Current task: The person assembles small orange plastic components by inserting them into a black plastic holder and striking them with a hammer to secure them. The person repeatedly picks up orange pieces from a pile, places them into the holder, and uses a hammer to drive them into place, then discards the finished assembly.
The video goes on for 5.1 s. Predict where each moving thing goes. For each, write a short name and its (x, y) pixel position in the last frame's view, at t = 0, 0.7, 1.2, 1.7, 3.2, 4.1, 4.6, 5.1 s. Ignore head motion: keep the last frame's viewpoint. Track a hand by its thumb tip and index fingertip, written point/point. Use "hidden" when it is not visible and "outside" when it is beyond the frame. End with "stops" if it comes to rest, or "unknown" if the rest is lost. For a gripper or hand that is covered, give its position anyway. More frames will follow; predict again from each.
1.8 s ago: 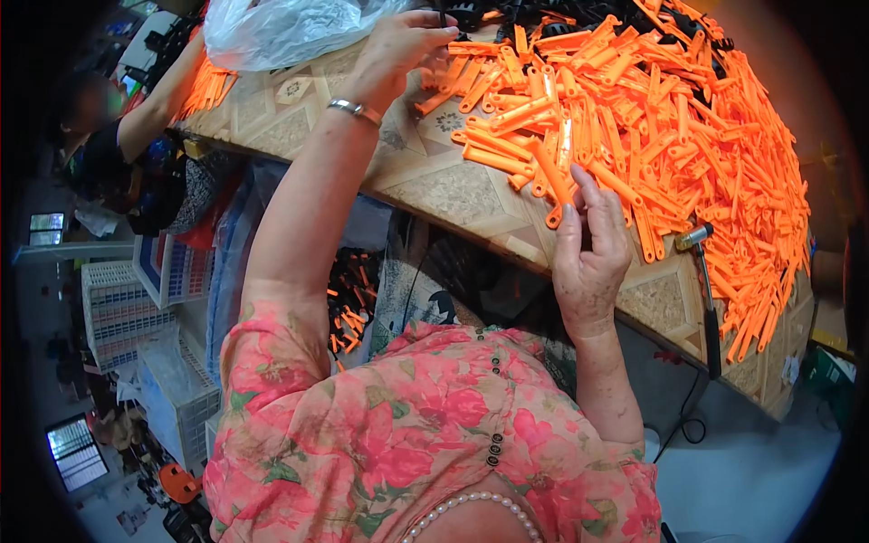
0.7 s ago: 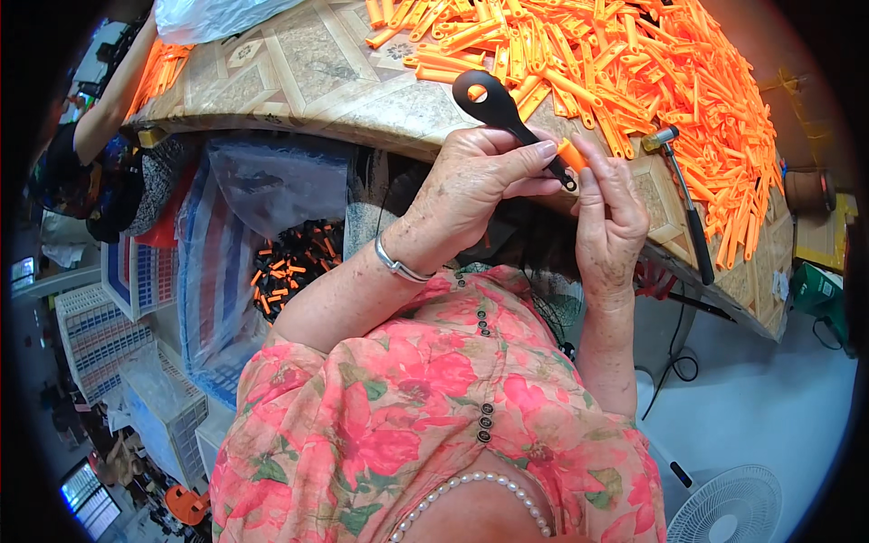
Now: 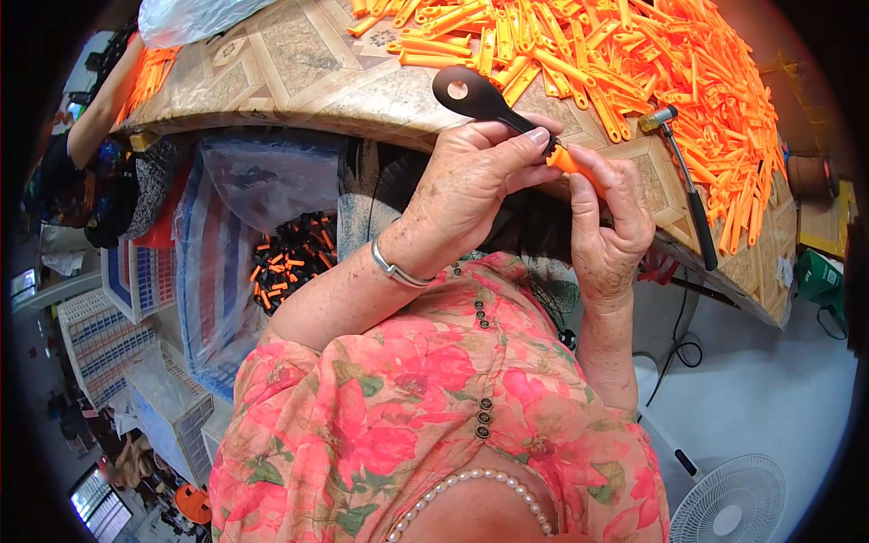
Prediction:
black plastic pasta spoon head: (486, 103) (491, 107) (491, 108) (492, 115) (502, 213) (497, 233) (500, 226) (504, 225)
orange plastic handle half: (574, 166) (583, 172) (589, 180) (600, 197) (563, 200) (538, 150) (539, 138) (539, 130)
small hammer with black grip: (687, 181) (687, 181) (687, 181) (687, 181) (687, 181) (687, 181) (692, 173) (593, 183)
left hand: (537, 134)/(554, 128) (545, 142)/(563, 135) (556, 153)/(566, 136) (567, 186)/(569, 139) (508, 235)/(513, 223) (521, 201)/(544, 193) (525, 191)/(546, 185) (528, 181)/(546, 187)
right hand: (575, 174)/(576, 145) (575, 177)/(582, 152) (574, 179)/(579, 154) (576, 185)/(586, 181) (549, 204)/(559, 205) (635, 164)/(647, 125) (695, 178)/(701, 166) (612, 205)/(604, 175)

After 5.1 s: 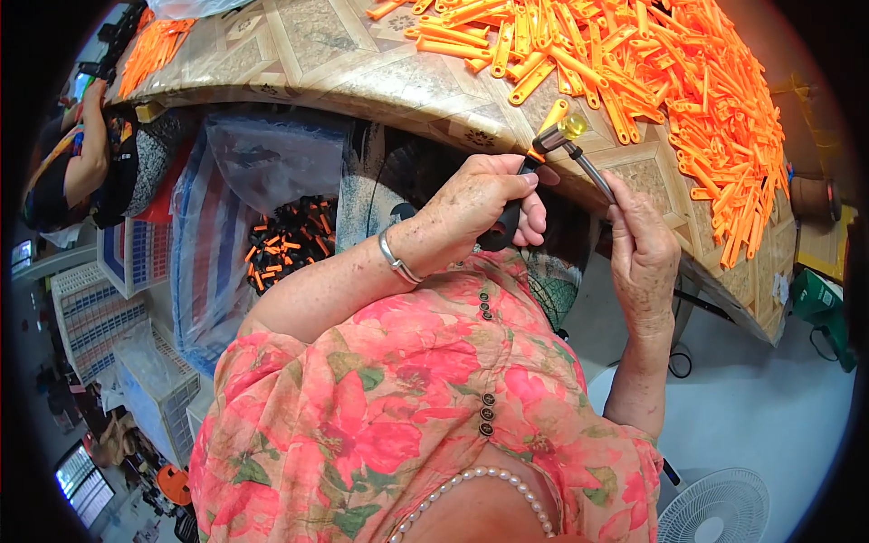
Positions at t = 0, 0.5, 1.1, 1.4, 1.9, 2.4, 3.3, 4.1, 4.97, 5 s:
black plastic pasta spoon head: (506, 217) (508, 217) (511, 214) (512, 215) (514, 215) (514, 214) (516, 215) (536, 199) (529, 207) (529, 205)
orange plastic handle half: (549, 126) (543, 132) (546, 124) (547, 119) (544, 121) (544, 119) (544, 120) (577, 189) (557, 210) (556, 208)
small hammer with black grip: (599, 182) (604, 174) (603, 185) (593, 192) (593, 192) (594, 196) (591, 202) (681, 184) stops
left hand: (534, 175)/(551, 182) (536, 171)/(551, 180) (536, 168)/(553, 180) (538, 169)/(554, 181) (537, 168)/(556, 179) (536, 167)/(556, 178) (538, 168)/(554, 179) (554, 222)/(531, 208) (522, 221)/(514, 198) (522, 218)/(515, 197)
right hand: (616, 205)/(610, 174) (613, 207)/(611, 167) (609, 214)/(608, 177) (607, 218)/(604, 183) (609, 217)/(602, 182) (604, 223)/(603, 187) (605, 221)/(606, 186) (587, 204)/(587, 164) (553, 214)/(557, 206) (553, 212)/(557, 203)

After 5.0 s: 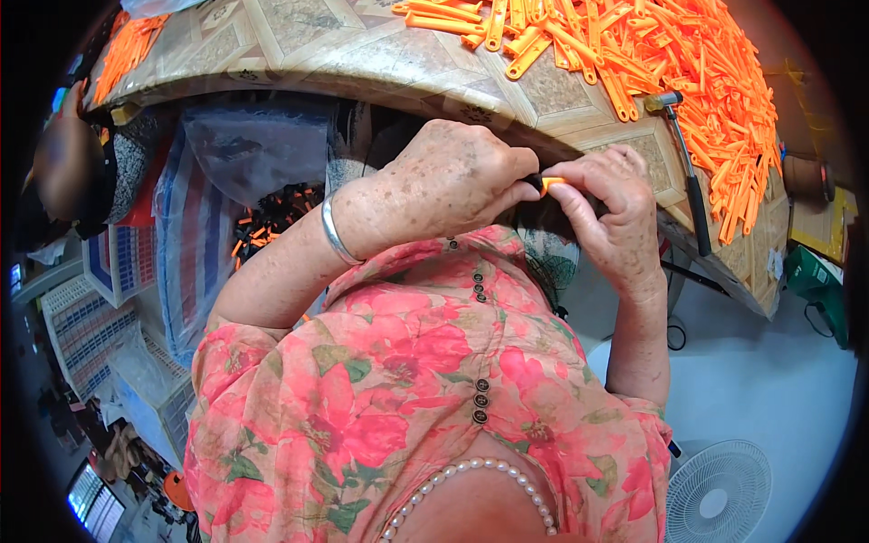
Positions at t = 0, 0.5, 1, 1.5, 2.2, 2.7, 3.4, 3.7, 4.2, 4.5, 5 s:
black plastic pasta spoon head: (531, 182) (525, 176) (494, 186) (499, 185) (509, 187) (508, 187) (510, 181) (508, 181) (510, 194) (515, 151) (490, 60)
orange plastic handle half: (559, 185) (578, 168) (545, 102) (542, 96) (539, 97) (537, 92) (533, 88) (531, 90) (552, 103) (571, 91) (598, 135)
small hammer with black grip: (687, 166) (687, 166) (695, 160) (619, 163) (611, 169) (585, 172) (580, 168) (604, 160) (691, 154) stops
left hand: (524, 196)/(516, 174) (538, 186)/(527, 174) (524, 142)/(535, 160) (528, 140)/(538, 156) (531, 138)/(544, 154) (530, 140)/(543, 154) (528, 137)/(541, 151) (527, 136)/(541, 152) (535, 153)/(548, 164) (538, 147)/(554, 155) (479, 73)/outside
right hand: (556, 189)/(560, 180) (589, 174)/(595, 141) (697, 169)/(700, 163) (621, 188)/(611, 143) (615, 191)/(605, 141) (601, 194)/(582, 142) (595, 194)/(579, 141) (596, 188)/(584, 134) (693, 170)/(699, 137) (632, 141)/(645, 109) (595, 141)/(603, 126)

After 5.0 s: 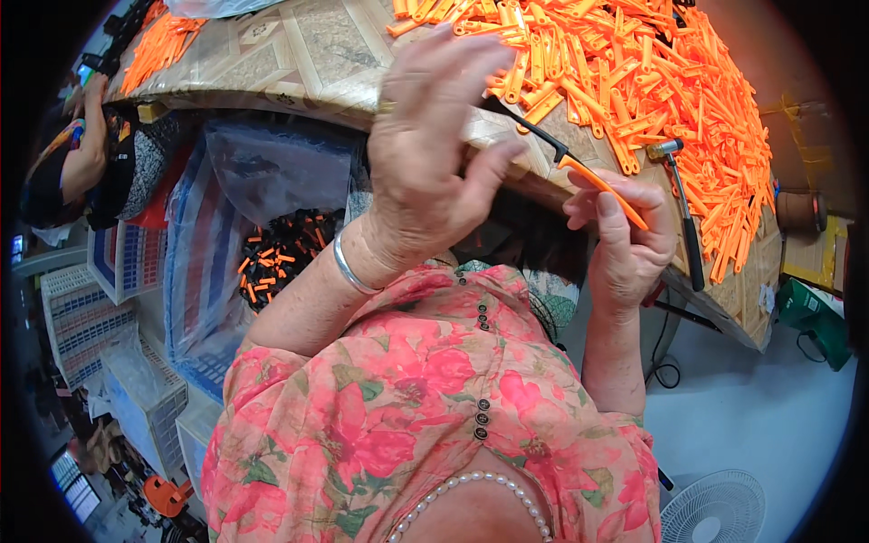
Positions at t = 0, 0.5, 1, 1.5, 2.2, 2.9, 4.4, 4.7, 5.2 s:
black plastic pasta spoon head: (513, 117) (397, 107) (390, 102) (462, 113) (465, 124) (464, 127) (484, 260) (484, 245) (495, 230)
orange plastic handle half: (602, 189) (493, 161) (491, 141) (544, 167) (548, 180) (556, 199) (558, 222) (556, 184) (546, 153)
orange plastic handle half: hidden hidden (586, 139) (563, 163) (543, 174) (554, 195) (556, 219) (555, 183) (545, 152)
left hand: (505, 129)/(506, 61) (436, 116)/(458, 117) (438, 112)/(459, 123) (504, 138)/(525, 145) (531, 175)/(538, 149) (531, 191)/(543, 163) (534, 242)/(560, 232) (524, 222)/(543, 210) (522, 197)/(539, 193)
right hand: (599, 194)/(607, 180) (530, 164)/(527, 126) (584, 150)/(586, 138) (567, 178)/(568, 142) (542, 192)/(551, 160) (544, 199)/(550, 189) (575, 220)/(570, 196) (611, 192)/(616, 159) (691, 206)/(698, 197)

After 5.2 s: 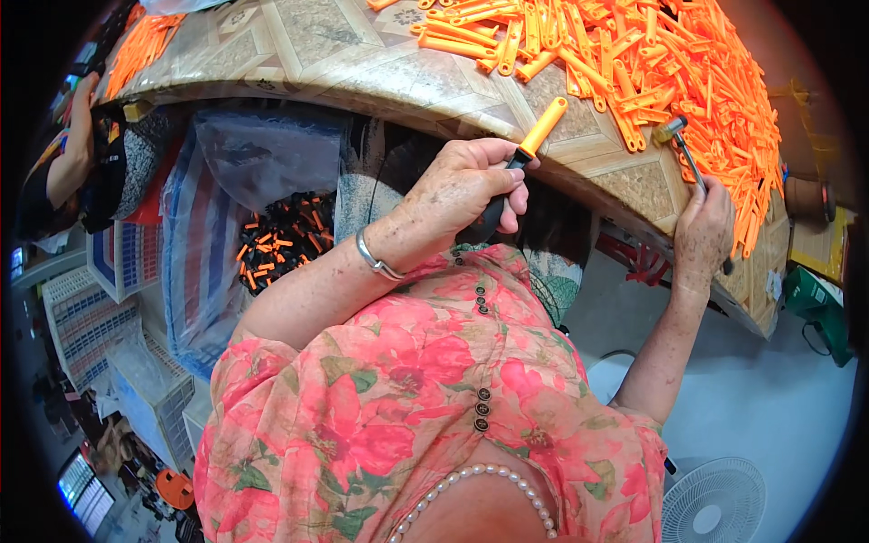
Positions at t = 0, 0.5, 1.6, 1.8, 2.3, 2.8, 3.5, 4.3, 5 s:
black plastic pasta spoon head: (490, 210) (498, 209) (493, 197) (492, 207) (442, 246) hidden hidden hidden hidden
orange plastic handle half: (543, 128) (543, 117) (542, 108) (562, 116) (507, 209) hidden hidden hidden hidden
small hammer with black grip: (699, 182) (591, 181) (694, 163) (695, 162) (696, 170) stops
orange plastic handle half: (542, 126) (542, 115) (540, 106) (560, 115) (506, 207) hidden hidden hidden hidden
orange plastic handle half: hidden hidden hidden hidden outside outside outside (531, 101) (423, 40)
left hand: (519, 174)/(537, 170) (525, 166)/(536, 169) (519, 150)/(539, 158) (519, 145)/(550, 170) (496, 205)/(503, 243) (266, 241)/(262, 227) outside (490, 75)/(512, 80) (403, 34)/(422, 28)
right hand: (699, 185)/(706, 176) (604, 204)/(575, 154) (695, 179)/(692, 131) (692, 167)/(697, 130) (518, 223)/(511, 193) (545, 165)/(544, 118) (539, 147)/(543, 110) (549, 121)/(546, 93) outside

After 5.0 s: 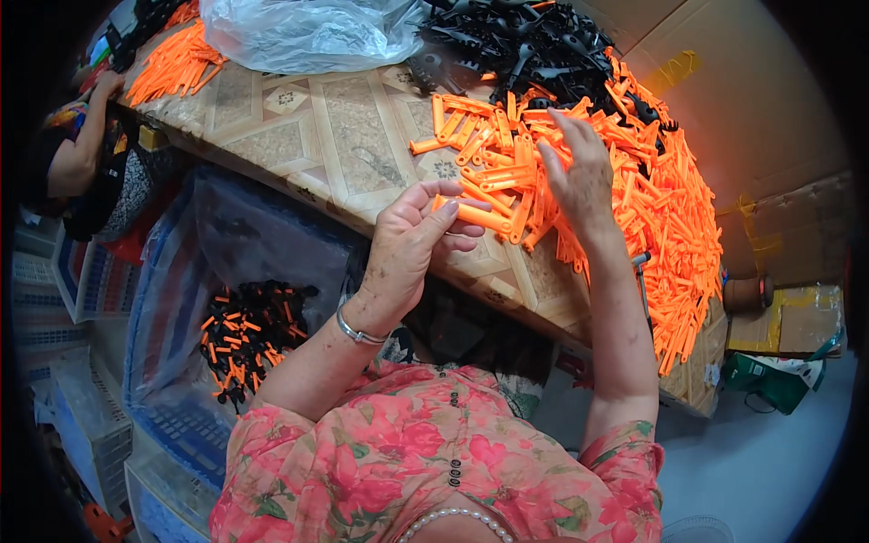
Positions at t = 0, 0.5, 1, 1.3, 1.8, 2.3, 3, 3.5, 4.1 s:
orange plastic handle half: (472, 214) (443, 221) (529, 313) (552, 331) (560, 299) (556, 310) (566, 326) (575, 316) (550, 327)
black plastic pasta spoon head: hidden (546, 98) (597, 261) (569, 275) (547, 254) (554, 253) (522, 257) (522, 262) (527, 350)
left hand: (451, 196)/(461, 189) (424, 200)/(441, 199) (535, 290)/(556, 285) (557, 299)/(571, 296) (539, 276)/(549, 267) (543, 284)/(548, 270) (527, 274)/(538, 263) (534, 283)/(541, 273) (530, 336)/(541, 310)
right hand: (541, 148)/(551, 113) (542, 101)/(546, 79) (639, 290)/(632, 262) (576, 314)/(592, 268) (553, 308)/(558, 284) (559, 310)/(571, 293) (573, 329)/(571, 321) (582, 321)/(578, 321) (560, 323)/(559, 329)

